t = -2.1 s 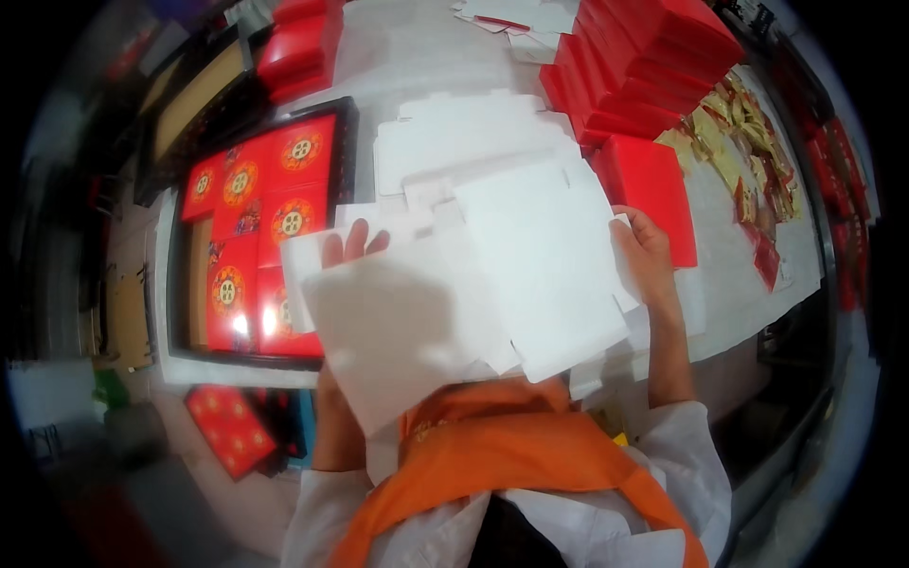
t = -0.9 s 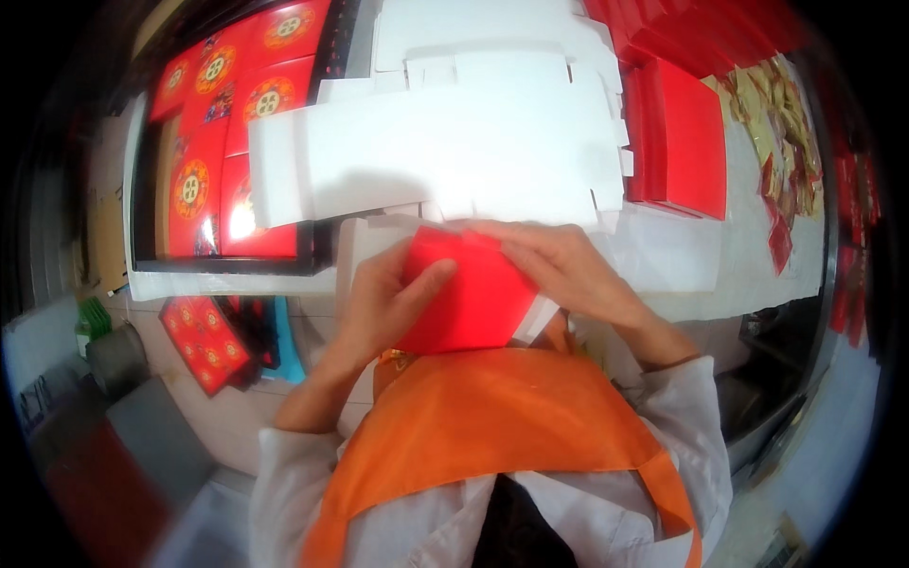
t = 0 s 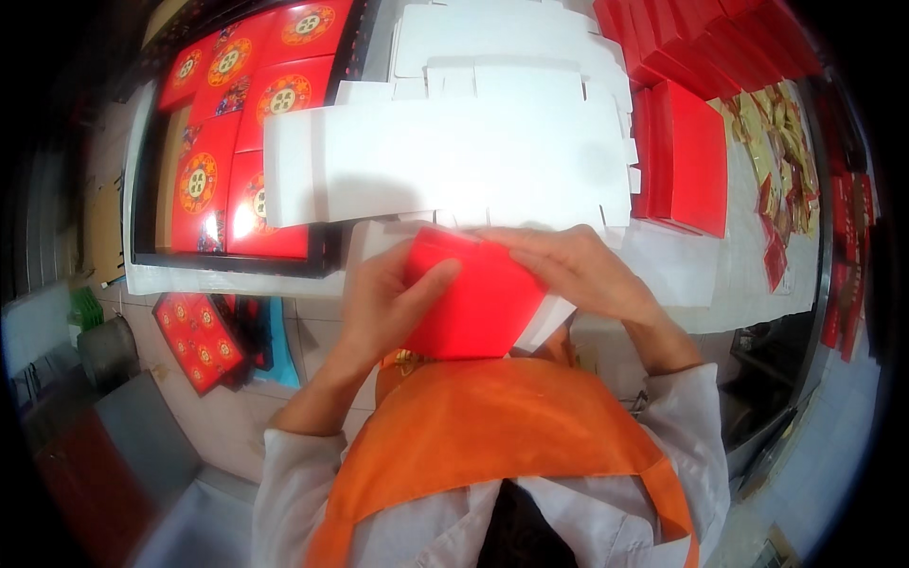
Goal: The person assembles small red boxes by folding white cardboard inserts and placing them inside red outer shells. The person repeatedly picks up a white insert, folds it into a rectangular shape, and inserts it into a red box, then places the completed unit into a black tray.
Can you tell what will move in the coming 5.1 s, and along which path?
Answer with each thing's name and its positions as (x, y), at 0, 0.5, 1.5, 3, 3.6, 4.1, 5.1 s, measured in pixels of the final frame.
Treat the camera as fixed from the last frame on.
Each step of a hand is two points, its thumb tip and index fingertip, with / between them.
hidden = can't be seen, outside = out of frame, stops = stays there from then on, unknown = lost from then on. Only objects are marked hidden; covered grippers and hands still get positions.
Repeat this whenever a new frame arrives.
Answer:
red cardboard mooncake box: (469, 294) (478, 294) (486, 296) (505, 316) (496, 312) (508, 322) (481, 169)
left hand: (453, 264)/(449, 253) (469, 260)/(468, 252) (472, 260)/(473, 254) (444, 285)/(433, 272) (460, 282)/(459, 276) (479, 316)/(451, 316) (432, 158)/(412, 154)
right hand: (519, 253)/(486, 234) (529, 253)/(491, 234) (536, 278)/(502, 245) (568, 271)/(566, 265) (554, 271)/(545, 271) (533, 299)/(531, 300) (701, 124)/(708, 106)

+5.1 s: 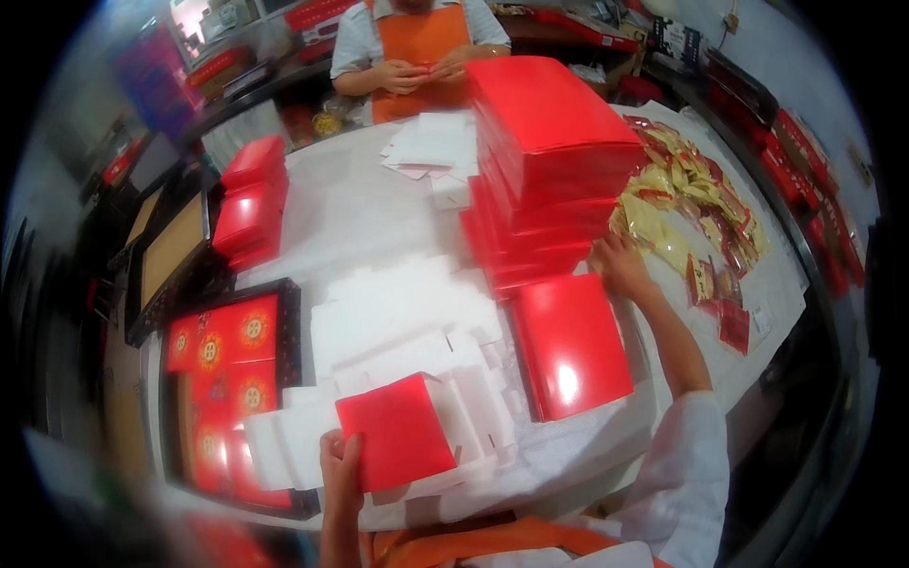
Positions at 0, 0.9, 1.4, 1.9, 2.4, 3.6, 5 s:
red cardboard mooncake box: (398, 432) (376, 455) (356, 443) (441, 516) (433, 540) (425, 543) (384, 492)
gold-wrapped mooncake: (625, 227) (452, 427) hidden hidden hidden hidden hidden
left hand: (355, 438)/(348, 431) (344, 472)/(299, 439) (317, 466)/(292, 437) (416, 539)/(380, 502) (391, 521)/(392, 515) (396, 527)/(392, 518) (365, 556)/(415, 507)
right hand: (598, 268)/(596, 247) (462, 422)/(455, 381) (432, 441)/(421, 416) (471, 479)/(454, 458) (453, 513)/(435, 502) (457, 505)/(451, 507) (381, 410)/(384, 421)

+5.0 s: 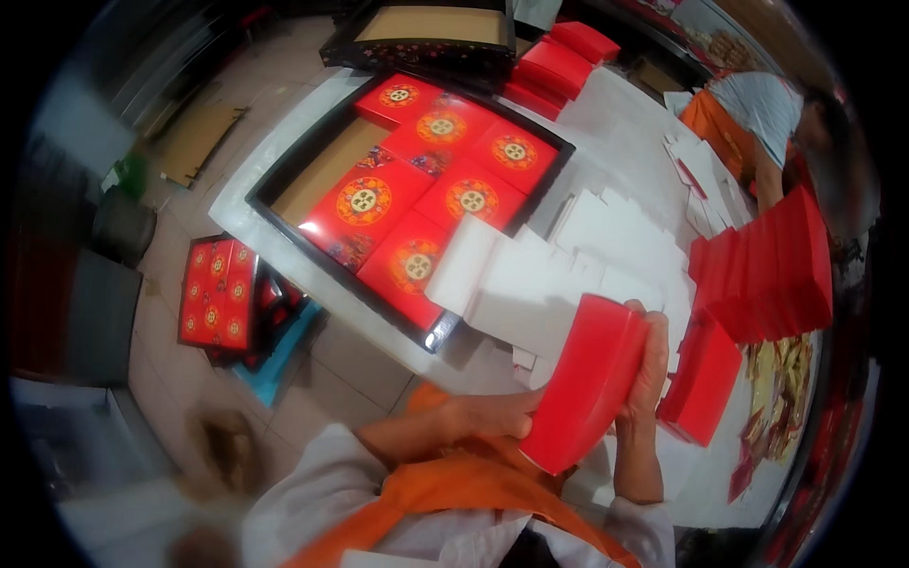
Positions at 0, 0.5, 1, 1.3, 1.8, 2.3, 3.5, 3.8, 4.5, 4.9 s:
red cardboard mooncake box: (585, 383) (388, 151) (350, 136) (353, 130) (356, 127) (358, 126) (352, 137) (353, 135) (363, 137) (363, 137)
red cardboard mooncake box: (533, 291) (533, 291) (533, 291) (533, 291) (533, 291) (533, 291) (533, 291) (533, 291) (549, 325) (558, 329)
left hand: (518, 434)/(572, 412) (379, 197)/(362, 122) (346, 171)/(336, 123) (351, 166)/(341, 118) (350, 165)/(341, 119) (355, 158)/(351, 115) (363, 161)/(323, 145) (349, 156)/(322, 147) (461, 276)/(446, 239) (481, 285)/(486, 279)
right hand: (652, 320)/(641, 329) (629, 244)/(626, 228) (630, 279)/(627, 270) (627, 286)/(623, 274) (629, 289)/(625, 276) (636, 290)/(629, 277) (632, 291)/(626, 279) (630, 294)/(623, 282) (647, 381)/(672, 363) (654, 378)/(670, 366)

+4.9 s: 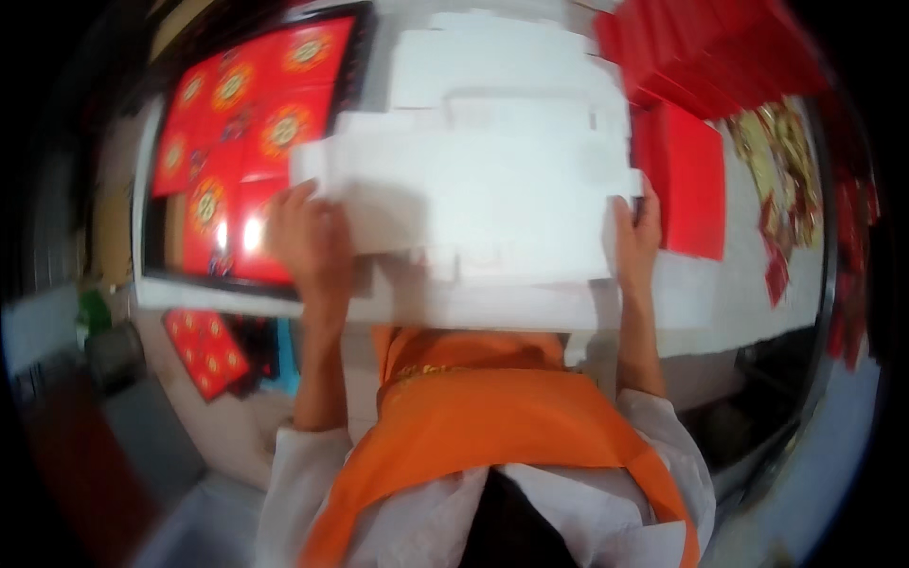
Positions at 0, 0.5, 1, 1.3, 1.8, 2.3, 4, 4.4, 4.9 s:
red cardboard mooncake box: (469, 192) (500, 206) (488, 280) (493, 303) (484, 317) (485, 320) (480, 327) (483, 326) (496, 301)
left hand: (330, 208)/(324, 201) (367, 283)/(321, 210) (465, 271)/(454, 252) (474, 298)/(462, 280) (470, 316)/(458, 307) (472, 315)/(464, 309) (467, 310)/(471, 296) (473, 311)/(479, 295) (441, 284)/(412, 226)
right hand: (619, 200)/(636, 177) (665, 210)/(667, 184) (574, 268)/(555, 232) (555, 279)/(528, 251) (535, 296)/(506, 263) (529, 301)/(503, 267) (528, 330)/(506, 285) (530, 338)/(512, 270) (550, 298)/(580, 224)

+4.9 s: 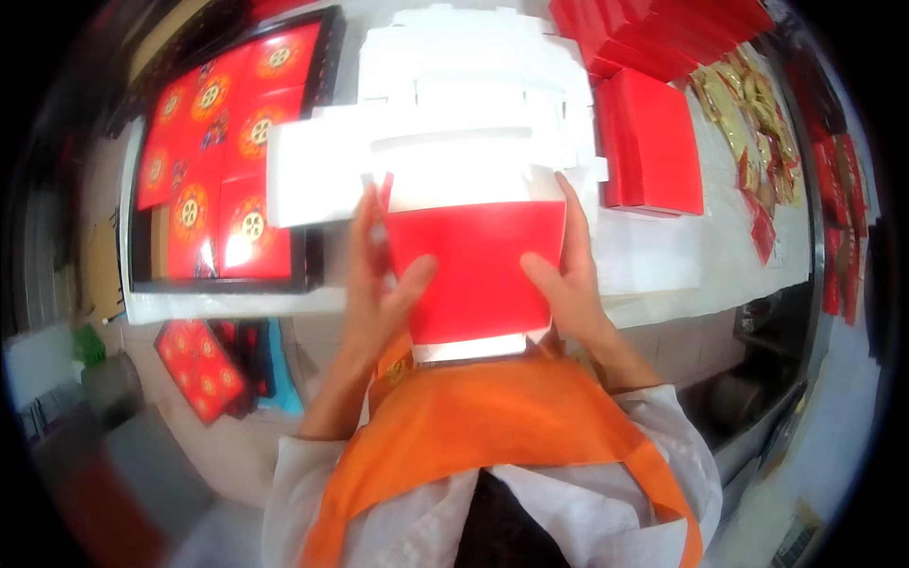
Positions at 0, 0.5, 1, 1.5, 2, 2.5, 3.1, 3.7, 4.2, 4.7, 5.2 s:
red cardboard mooncake box: (476, 270) (479, 329) (479, 317) (479, 318) (472, 315) (472, 328) (420, 199) (449, 177) (458, 178) stops
red-wrapped mooncake: (763, 196) (763, 196) (763, 196) (763, 196) (763, 196) (763, 196) (757, 190) (757, 220) (541, 104) (526, 125) hidden
left hand: (416, 252)/(382, 199) (415, 296)/(414, 296) (448, 293)/(441, 275) (439, 298)/(433, 298) (422, 294)/(402, 305) (432, 325)/(414, 304) (375, 168)/(362, 141) (389, 161)/(356, 147) (409, 180)/(381, 155) (406, 175)/(385, 151) (404, 198)/(376, 181)
right hand: (528, 255)/(548, 181) (535, 280)/(524, 286) (526, 272)/(519, 262) (519, 277)/(504, 282) (536, 300)/(520, 276) (502, 321)/(502, 292) (740, 174)/(754, 167) (761, 227)/(771, 214) (551, 114)/(582, 93) (555, 146)/(557, 124) (555, 185)/(547, 163)

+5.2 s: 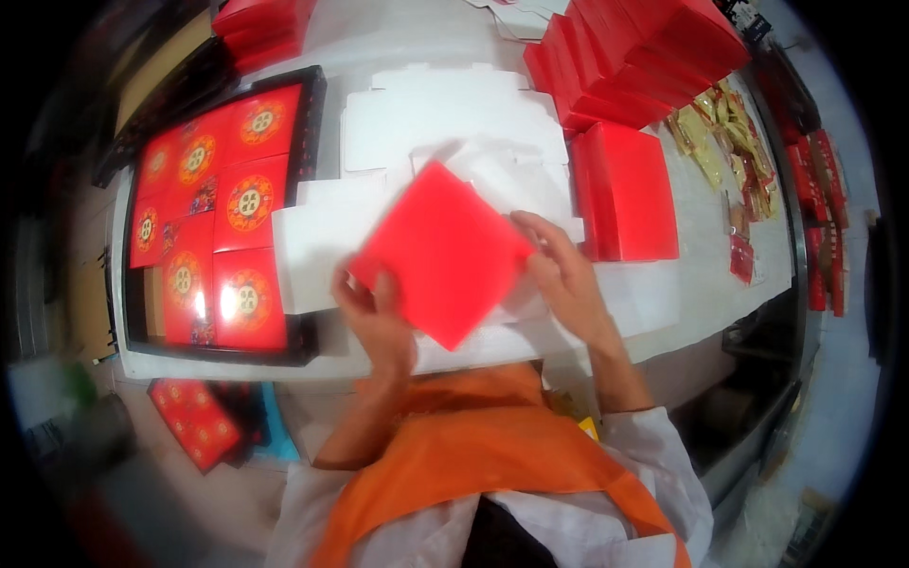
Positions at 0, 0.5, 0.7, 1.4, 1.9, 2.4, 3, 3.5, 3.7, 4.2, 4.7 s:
red cardboard mooncake box: (443, 256) (463, 394) (457, 399) (456, 389) (458, 390) (453, 351) (183, 331) (146, 300) (147, 293) (146, 297) (152, 301)
left hand: (389, 276)/(361, 257) (425, 403)/(407, 356) (403, 385)/(408, 368) (423, 365)/(414, 349) (414, 369)/(414, 367) (409, 423)/(471, 364) (210, 369)/(160, 296) (154, 320)/(134, 292) (159, 313)/(133, 282) (159, 321)/(133, 288) (175, 303)/(146, 289)
right hand: (531, 258)/(523, 235) (501, 343)/(497, 335) (493, 357)/(495, 356) (496, 345)/(499, 333) (499, 351)/(496, 354) (510, 262)/(512, 268) (354, 174)/(345, 155) (398, 189)/(391, 176) (399, 193)/(389, 181) (404, 195)/(394, 183) (404, 197)/(395, 187)

